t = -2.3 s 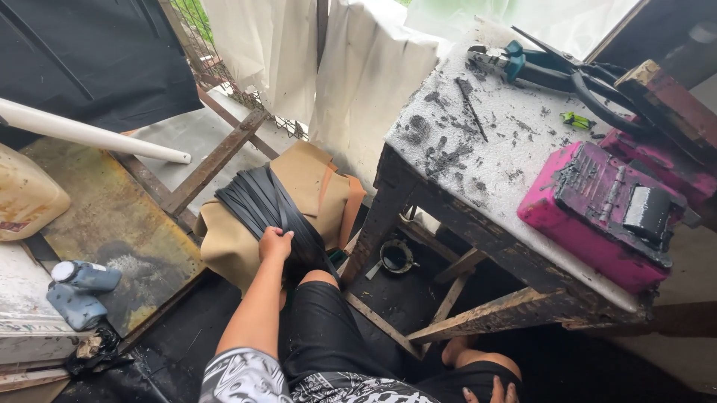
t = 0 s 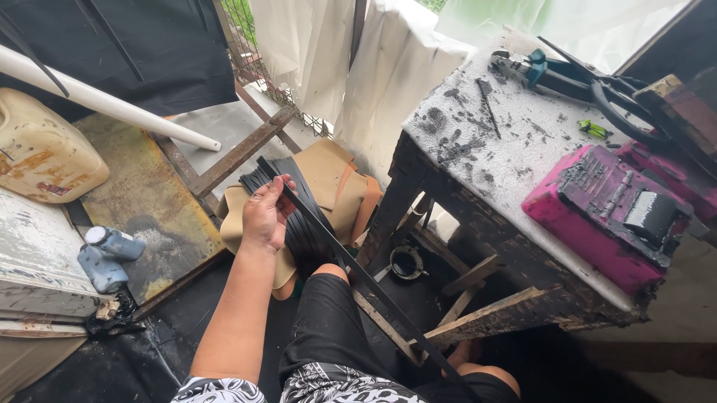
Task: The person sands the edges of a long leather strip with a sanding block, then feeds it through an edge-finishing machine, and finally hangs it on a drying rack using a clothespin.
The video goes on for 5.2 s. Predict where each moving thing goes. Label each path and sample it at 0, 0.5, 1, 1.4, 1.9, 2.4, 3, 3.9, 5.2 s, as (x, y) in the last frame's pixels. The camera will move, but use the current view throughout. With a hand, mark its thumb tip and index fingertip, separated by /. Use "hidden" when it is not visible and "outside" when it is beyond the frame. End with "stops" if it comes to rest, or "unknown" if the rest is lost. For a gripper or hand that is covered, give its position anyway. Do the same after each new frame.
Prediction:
long black leather strip: (365, 278) (340, 288) outside (539, 387) (573, 373) (561, 360) (565, 356) (556, 348) (406, 295)
reddish-brown sanding block: (683, 118) (683, 118) (683, 118) (683, 118) (683, 118) (683, 118) (683, 118) (683, 118) (705, 119)
left hand: (279, 178)/(286, 177) (232, 183)/(231, 182) (447, 394)/(465, 369) (470, 360)/(462, 350) (440, 316)/(441, 307) (432, 311)/(433, 303) (419, 293)/(435, 290) (412, 288)/(433, 285) (399, 288)/(418, 256)

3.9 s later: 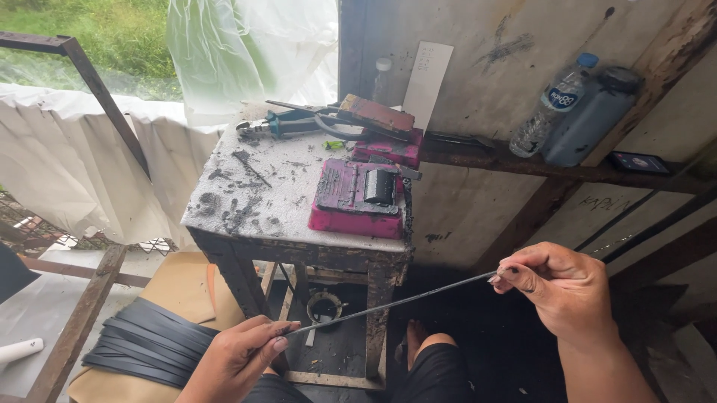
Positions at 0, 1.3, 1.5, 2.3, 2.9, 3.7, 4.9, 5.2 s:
long black leather strip: (390, 305) (271, 352) (268, 350) (288, 281) (230, 182) (270, 190) (266, 204) (270, 197)
reddish-brown sanding block: (376, 116) (372, 114) (375, 116) (375, 116) (375, 116) hidden (451, 108) (476, 148)
left hand: (282, 340)/(299, 324) (260, 351)/(262, 313) (259, 351)/(257, 315) (256, 58)/(251, 37) (258, 372)/(270, 323) outside/(253, 390) (280, 374)/(276, 347) (292, 374)/(280, 325)
right hand: (506, 275)/(508, 268) (391, 135)/(389, 114) (397, 125)/(401, 103) outside/(247, 402) (212, 197)/(200, 89) (248, 88)/(275, 71) (492, 126)/(468, 122) (536, 160)/(486, 169)

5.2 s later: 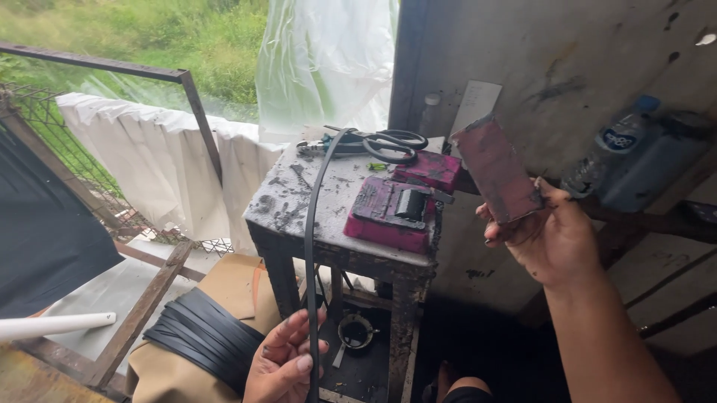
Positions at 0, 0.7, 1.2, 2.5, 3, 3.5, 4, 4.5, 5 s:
long black leather strip: (313, 201) (325, 193) (323, 196) (322, 201) (326, 195) (325, 202) stops
reddish-brown sanding block: (499, 171) (501, 207) (381, 290) (334, 318) (340, 309) outside outside outside (331, 303)
left hand: (310, 360)/(306, 315) (303, 343)/(307, 301) (301, 360)/(308, 300) (298, 382)/(304, 311) (290, 400)/(303, 323) (293, 379)/(301, 320) (287, 393)/(301, 330) (294, 375)/(304, 329) (285, 399)/(304, 330)
right hand: (554, 185)/(507, 191) (526, 254)/(510, 216) (407, 346)/(403, 289) (362, 345)/(352, 317) (362, 333)/(353, 303) outside/(330, 395) outside outside (352, 327)/(350, 300)

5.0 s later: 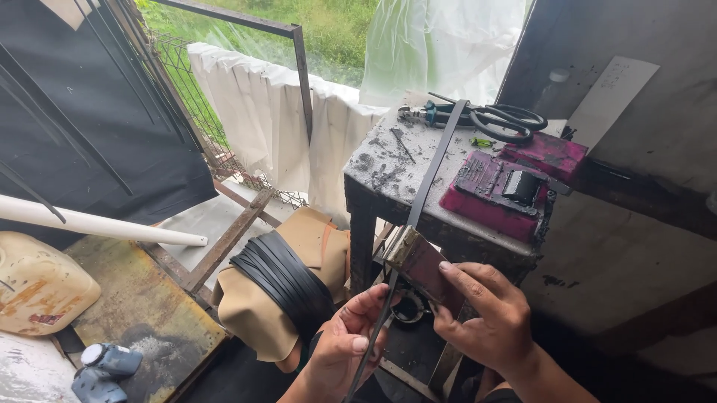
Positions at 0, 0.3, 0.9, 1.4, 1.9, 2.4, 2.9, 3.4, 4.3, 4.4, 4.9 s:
long black leather strip: (431, 170) (429, 180) (422, 187) (417, 198) (412, 211) (408, 218) (403, 231) (399, 244) (399, 249) stops
reddish-brown sanding block: (423, 266) (388, 341) (420, 269) (389, 324) (386, 330) (412, 273) (377, 340) (386, 328) (412, 281) stops
left hand: (367, 342)/(387, 287) (378, 321)/(386, 282) (375, 315)/(382, 298) (348, 337)/(378, 283) (358, 321)/(379, 277) (361, 337)/(378, 287) (357, 327)/(376, 280) (370, 315)/(380, 294) (367, 334)/(384, 287) (368, 335)/(386, 286) (377, 317)/(382, 292)
right hand: (442, 295)/(447, 268) (421, 372)/(416, 338) (436, 296)/(441, 268) (417, 343)/(412, 323) (407, 346)/(410, 326) (429, 304)/(433, 273) (403, 373)/(404, 334) (406, 351)/(409, 324) (436, 305)/(435, 280) (435, 305)/(433, 282) (428, 309)/(432, 277)

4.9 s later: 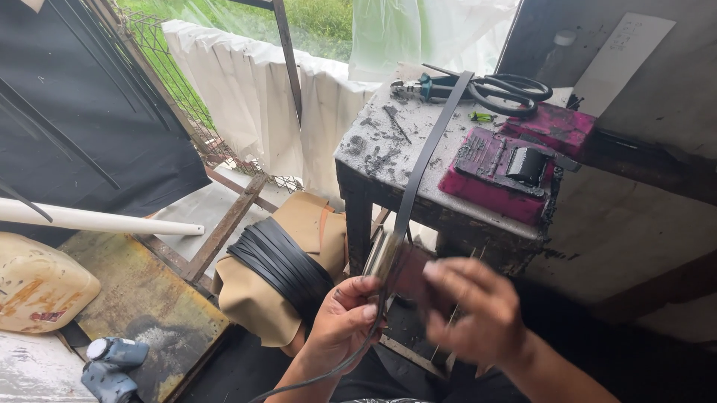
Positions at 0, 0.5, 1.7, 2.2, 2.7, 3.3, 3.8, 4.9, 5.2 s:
long black leather strip: (397, 241) (397, 247) (392, 256) (397, 247) (383, 271) (385, 284) (383, 292) (374, 288) (373, 295)
reddish-brown sanding block: (410, 272) (418, 263) (392, 324) (415, 278) (391, 324) (420, 266) (407, 289) (387, 327) (407, 282)
left hand: (375, 310)/(379, 284) (365, 335)/(381, 279) (372, 326)/(380, 269) (366, 314)/(378, 289) (361, 334)/(373, 281) (367, 334)/(380, 278) (374, 315)/(382, 291) (348, 333)/(371, 280) (361, 308)/(367, 299)
right hand: (428, 303)/(430, 271) (436, 290)/(438, 257) (423, 351)/(415, 317) (433, 304)/(438, 275) (419, 342)/(411, 317) (440, 293)/(441, 262) (424, 316)/(426, 287) (412, 356)/(409, 322) (421, 308)/(425, 280)

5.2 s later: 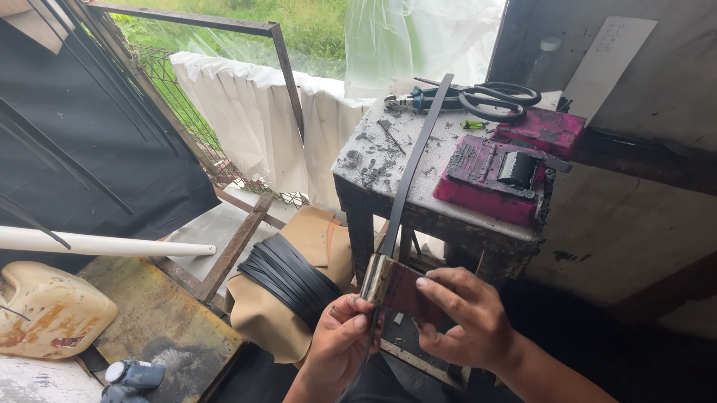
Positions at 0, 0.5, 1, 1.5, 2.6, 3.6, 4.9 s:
long black leather strip: (375, 305) (368, 314) (376, 320) (366, 335) (364, 348) (370, 346) (366, 357)
reddish-brown sanding block: (406, 289) (389, 329) (415, 276) (387, 342) (398, 315) (419, 264) (419, 284)
left hand: (364, 318)/(370, 309) (364, 338)/(372, 289) (369, 321)/(379, 298) (350, 341)/(375, 286) (374, 314)/(381, 285) (373, 323)/(382, 277) (381, 310)/(383, 298)
right hand: (421, 314)/(422, 286) (417, 343)/(408, 320) (435, 301)/(433, 272) (418, 360)/(406, 331) (426, 346)/(417, 307) (440, 291)/(439, 259) (431, 309)/(436, 279)

